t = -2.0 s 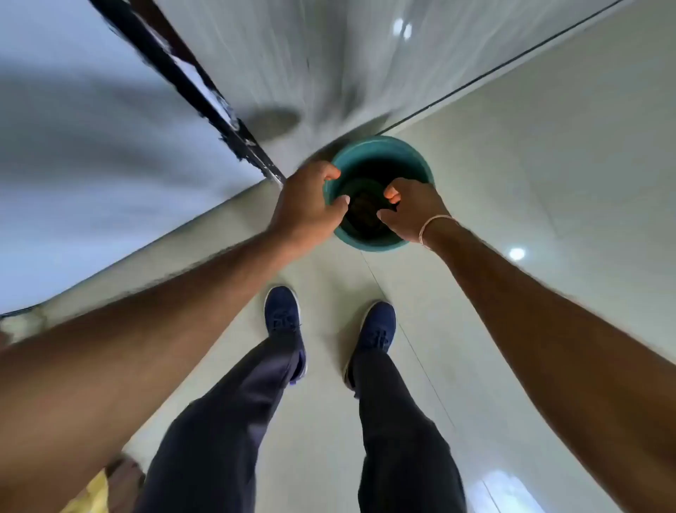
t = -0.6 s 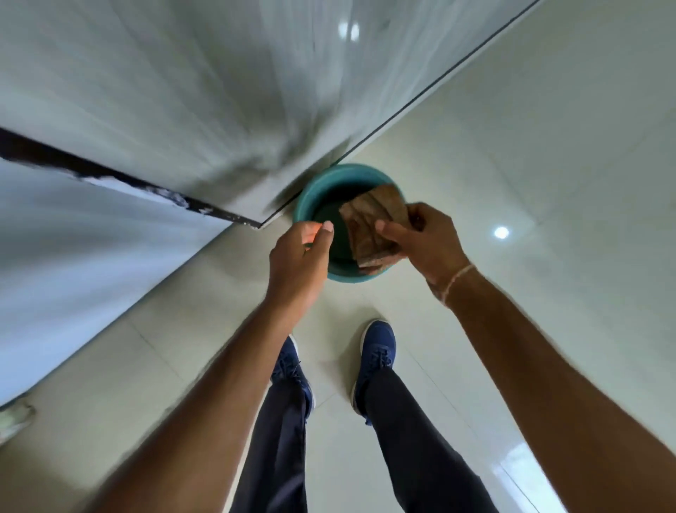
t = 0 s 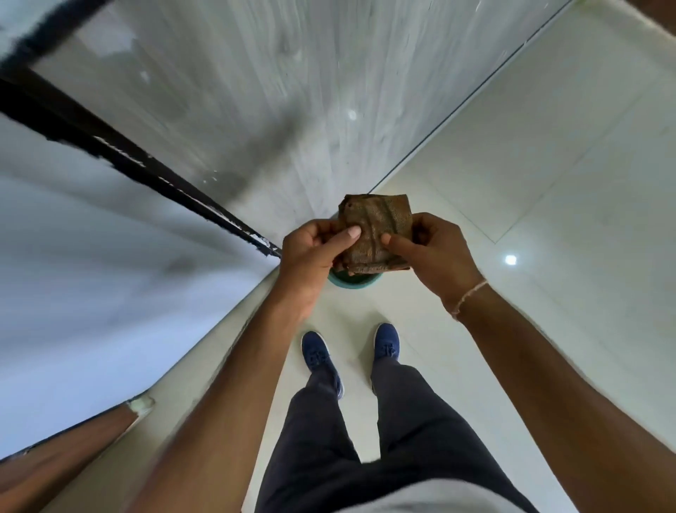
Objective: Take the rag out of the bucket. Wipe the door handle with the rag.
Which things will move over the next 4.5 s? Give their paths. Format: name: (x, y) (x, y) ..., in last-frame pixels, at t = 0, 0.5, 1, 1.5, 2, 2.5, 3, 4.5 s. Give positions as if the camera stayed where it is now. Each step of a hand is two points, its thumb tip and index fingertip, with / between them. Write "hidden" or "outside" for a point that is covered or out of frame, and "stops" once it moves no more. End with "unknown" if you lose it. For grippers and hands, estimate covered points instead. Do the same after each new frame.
brown checked rag: (375, 233) (252, 296) outside outside outside outside outside outside
left hand: (354, 235)/(348, 232) (271, 309)/(252, 297) outside outside outside outside outside outside
right hand: (380, 238)/(392, 233) (259, 264)/(244, 292) (36, 511)/(18, 508) outside outside outside outside outside

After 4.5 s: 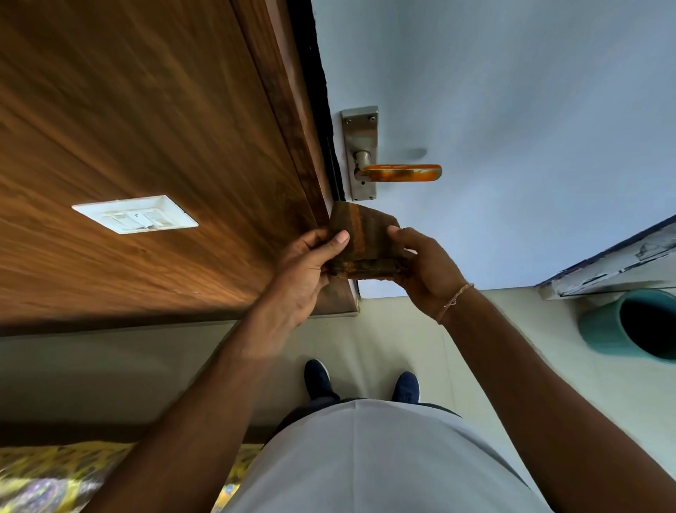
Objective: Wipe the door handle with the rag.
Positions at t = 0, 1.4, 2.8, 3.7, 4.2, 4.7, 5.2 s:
brown checked rag: (365, 242) (395, 175) (386, 173) (399, 172) (396, 169) (390, 169) (406, 169)
left hand: (346, 238)/(350, 233) (329, 204)/(298, 152) (322, 203)/(297, 156) (329, 199)/(300, 155) stops
right hand: (391, 231)/(382, 239) (401, 194)/(390, 154) (369, 186)/(376, 165) (399, 172)/(401, 161) (394, 172)/(394, 161) (387, 173)/(383, 161) (394, 172)/(402, 159)

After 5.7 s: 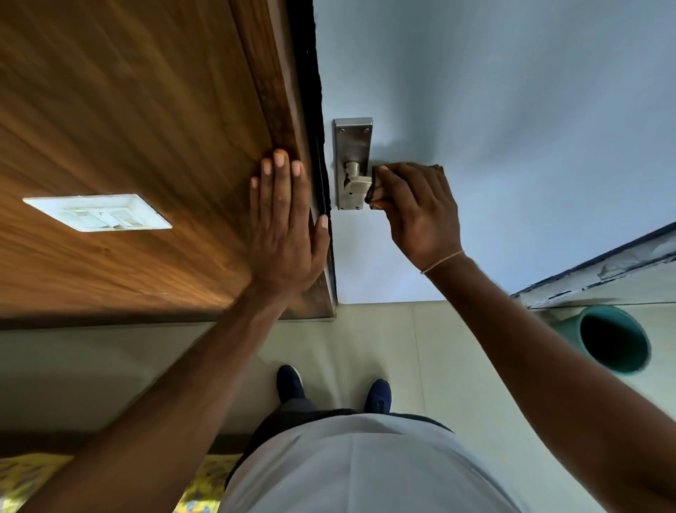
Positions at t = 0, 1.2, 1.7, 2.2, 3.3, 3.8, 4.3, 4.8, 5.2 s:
brown checked rag: (393, 184) (372, 225) (357, 206) (370, 191) (366, 190) (394, 186) (419, 189) (404, 179) (365, 181)
left hand: (317, 209)/(283, 163) (317, 212)/(283, 164) (322, 215)/(286, 165) (320, 219)/(287, 165) (331, 216)/(288, 166) (331, 217)/(290, 165) (329, 217)/(289, 165) (334, 214)/(289, 167) (334, 212)/(287, 168)
right hand: (390, 187)/(392, 165) (398, 220)/(376, 199) (369, 208)/(358, 189) (366, 210)/(370, 181) (353, 211)/(357, 185) (383, 212)/(398, 166) (416, 218)/(412, 178) (421, 193)/(409, 163) (380, 192)/(369, 162)

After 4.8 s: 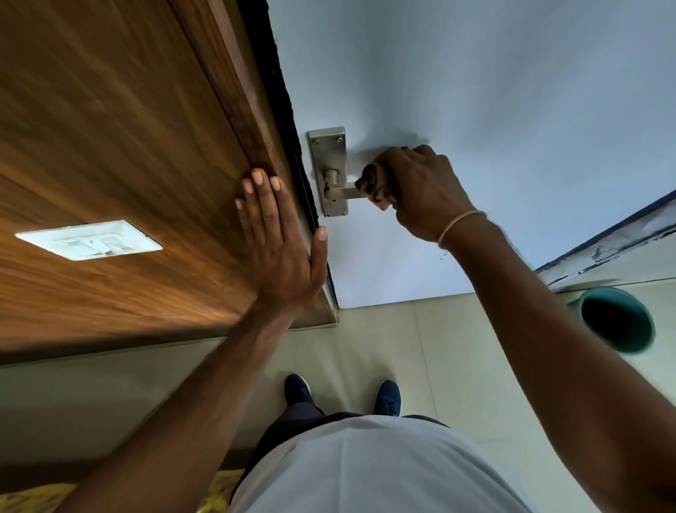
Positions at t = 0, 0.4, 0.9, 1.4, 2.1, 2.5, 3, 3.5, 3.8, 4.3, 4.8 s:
brown checked rag: (382, 182) (345, 188) (337, 189) (346, 180) (330, 188) (324, 190) (356, 190) (358, 194) (343, 190) (356, 192) (394, 215)
left hand: (316, 222)/(269, 181) (317, 220)/(267, 182) (310, 224)/(267, 181) stops
right hand: (400, 194)/(386, 166) (361, 197)/(347, 169) (347, 195)/(346, 170) (324, 179)/(320, 179) (331, 192)/(345, 165) (316, 190)/(317, 180) (359, 196)/(370, 175) (374, 195)/(380, 182) (349, 196)/(358, 175) (360, 196)/(361, 181) (393, 207)/(398, 193)

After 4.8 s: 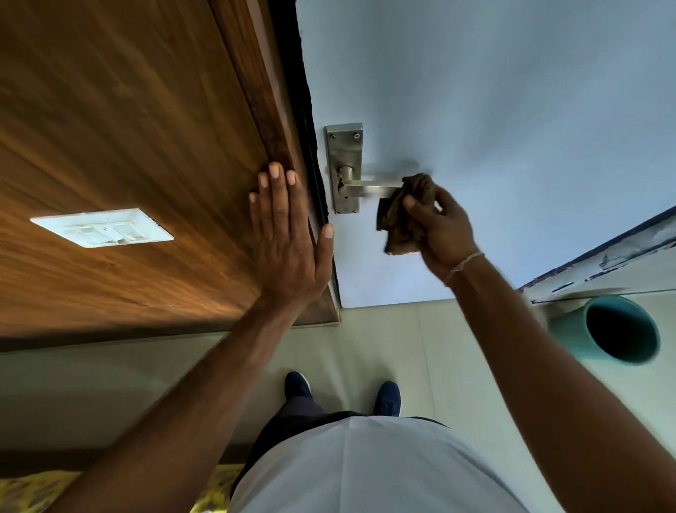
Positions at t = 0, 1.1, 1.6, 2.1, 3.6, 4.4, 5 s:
brown checked rag: (406, 214) (351, 205) (417, 197) (348, 173) (429, 192) (428, 225) (461, 277)
left hand: (321, 220)/(282, 176) (313, 224)/(282, 176) (314, 223)/(281, 177) (314, 224)/(282, 176) (318, 225)/(282, 177) (369, 206)/(394, 213) (447, 253)/(430, 253)
right hand: (405, 205)/(410, 192) (364, 215)/(351, 190) (425, 204)/(433, 170) (336, 195)/(327, 190) (440, 190)/(456, 186) (485, 196)/(420, 204) (501, 287)/(484, 282)

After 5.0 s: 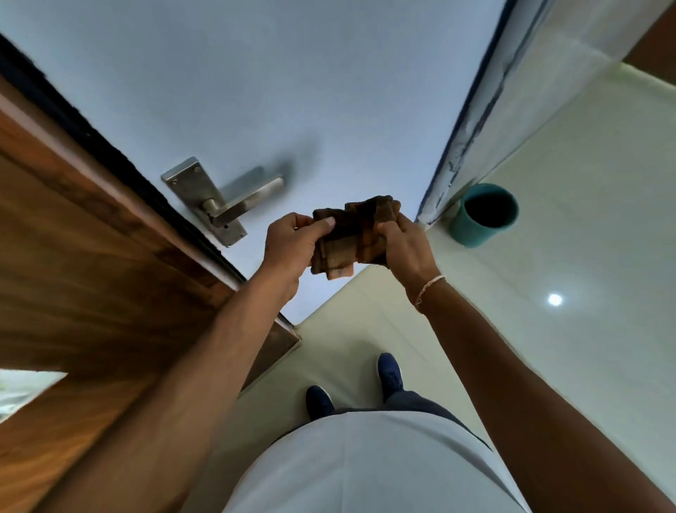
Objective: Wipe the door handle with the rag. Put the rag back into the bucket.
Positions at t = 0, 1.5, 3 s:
brown checked rag: (354, 234) (597, 165) (469, 217)
left hand: (332, 222)/(320, 231) (616, 156)/(598, 149) (483, 214)/(473, 206)
right hand: (384, 223)/(371, 227) (616, 162)/(613, 149) (476, 214)/(472, 212)

